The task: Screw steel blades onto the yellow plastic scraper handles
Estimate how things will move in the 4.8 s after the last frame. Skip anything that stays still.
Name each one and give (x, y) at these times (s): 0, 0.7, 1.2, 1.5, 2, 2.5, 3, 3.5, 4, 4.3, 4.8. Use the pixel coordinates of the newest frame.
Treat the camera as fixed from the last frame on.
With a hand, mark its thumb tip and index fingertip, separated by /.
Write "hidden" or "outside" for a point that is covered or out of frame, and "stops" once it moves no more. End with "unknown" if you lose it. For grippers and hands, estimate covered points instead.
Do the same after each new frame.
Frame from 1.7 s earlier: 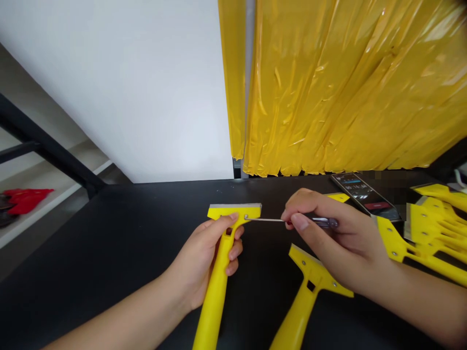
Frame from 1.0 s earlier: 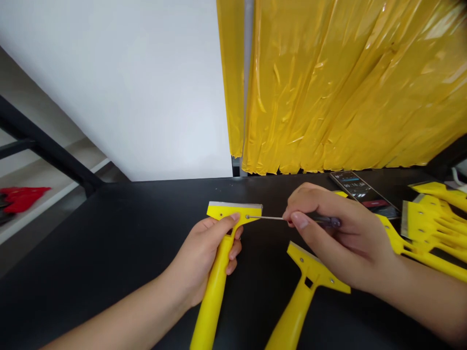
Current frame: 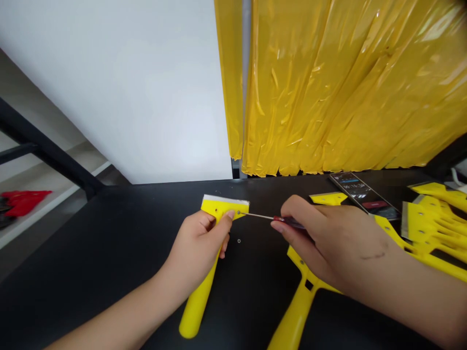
yellow plastic scraper: (209, 266) (209, 265) (209, 263) (209, 264) (209, 264) (209, 266) (210, 262) (215, 243) (208, 233) (217, 246) (236, 260)
small red and black screwdriver: (282, 220) (278, 211) (279, 218) (279, 214) (279, 212) (280, 215) (282, 218) (295, 247) (281, 238) (277, 238) (290, 207)
left hand: (235, 212)/(229, 240) (233, 212)/(228, 246) (233, 210)/(226, 245) (233, 210)/(226, 245) (234, 210)/(226, 244) (234, 211)/(226, 244) (232, 209)/(225, 242) (222, 200)/(233, 212) (218, 192)/(232, 201) (235, 210)/(243, 230) (259, 234)/(261, 254)
right hand: (280, 224)/(290, 226) (278, 216)/(282, 214) (280, 220)/(279, 221) (280, 220)/(282, 220) (280, 220)/(285, 218) (280, 224)/(284, 222) (279, 224)/(285, 225) (287, 245)/(269, 245) (250, 251)/(245, 252) (258, 242)/(251, 244) (256, 211)/(257, 229)

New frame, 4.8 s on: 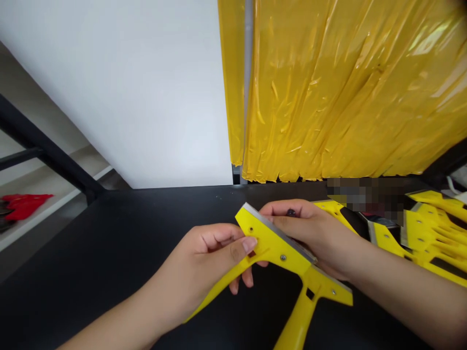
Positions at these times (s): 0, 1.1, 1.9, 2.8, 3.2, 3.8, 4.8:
yellow plastic scraper: (238, 266) (208, 233) (209, 236) (222, 267) (222, 266) (222, 265) (224, 262)
small red and black screwdriver: (291, 214) (275, 224) (254, 246) (275, 214) (275, 216) (275, 213) (273, 218)
small silver screw: (227, 239) (227, 239) (231, 237) (237, 220) stops
left hand: (261, 240)/(262, 260) (218, 196)/(219, 203) (217, 199)/(219, 202) (240, 225)/(247, 225) stops
right hand: (257, 217)/(259, 235) (257, 225)/(266, 234) (247, 252)/(243, 251) (275, 203)/(269, 219) (274, 205)/(269, 221) (277, 201)/(270, 217) (272, 210)/(273, 227)

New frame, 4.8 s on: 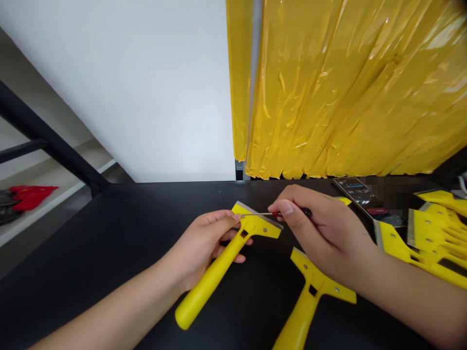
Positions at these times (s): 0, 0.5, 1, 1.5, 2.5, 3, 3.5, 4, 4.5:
yellow plastic scraper: (226, 257) (226, 258) (218, 250) (218, 244) stops
small red and black screwdriver: (278, 214) (262, 231) (268, 219) (264, 206) (265, 215) (266, 211) (267, 212) (265, 207) (267, 211)
small silver screw: (242, 216) (242, 218) (232, 206) (230, 201) stops
left hand: (244, 217)/(249, 221) (246, 219)/(249, 228) (237, 207)/(238, 218) (232, 203)/(231, 213) (227, 203)/(230, 208) (230, 204)/(232, 209) (231, 205)/(233, 210) (231, 204)/(232, 211) (229, 205)/(231, 208)
right hand: (277, 206)/(278, 222) (269, 245)/(267, 246) (270, 225)/(279, 232) (270, 212)/(269, 208) (266, 218)/(272, 225) (267, 215)/(273, 218) (269, 216)/(272, 216) (271, 212)/(270, 214) (269, 215)/(269, 219)

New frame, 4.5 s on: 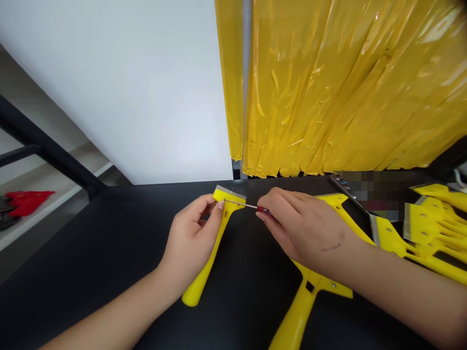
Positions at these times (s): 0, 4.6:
yellow plastic scraper: (302, 303) (234, 232)
small red and black screwdriver: (263, 210) (308, 205)
left hand: (225, 205)/(227, 207) (242, 215)/(243, 239)
right hand: (264, 214)/(264, 217) (307, 206)/(304, 197)

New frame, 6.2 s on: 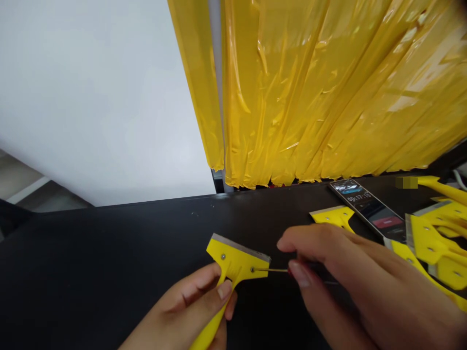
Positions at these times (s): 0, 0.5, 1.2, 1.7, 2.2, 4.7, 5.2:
small red and black screwdriver: (296, 271) (292, 271) (296, 273) (295, 273) (298, 276) (295, 293) (294, 299)
right hand: (300, 268)/(283, 261) (305, 279)/(281, 275) (300, 267)/(282, 258) (312, 276)/(280, 266) (311, 272)/(275, 261) (311, 293)/(278, 283) (310, 294)/(272, 277)

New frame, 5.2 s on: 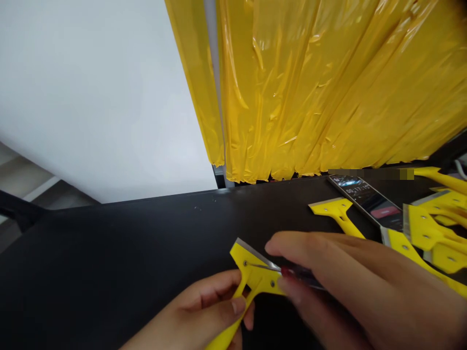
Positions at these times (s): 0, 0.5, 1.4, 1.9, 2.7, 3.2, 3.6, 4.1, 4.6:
small red and black screwdriver: (288, 273) (286, 272) (286, 265) (267, 275) (271, 294) (284, 266) (281, 270) (287, 263) hidden
steel scraper blade: hidden (261, 257) (267, 259) (266, 257) (269, 260) (271, 264) (269, 261) (270, 261) hidden
right hand: (303, 270)/(268, 255) (307, 273)/(277, 269) (305, 267)/(287, 268) (293, 294)/(277, 312) (285, 316)/(270, 338) (312, 283)/(281, 278) (306, 270)/(275, 268) (305, 269)/(282, 265) (268, 269)/(278, 283)

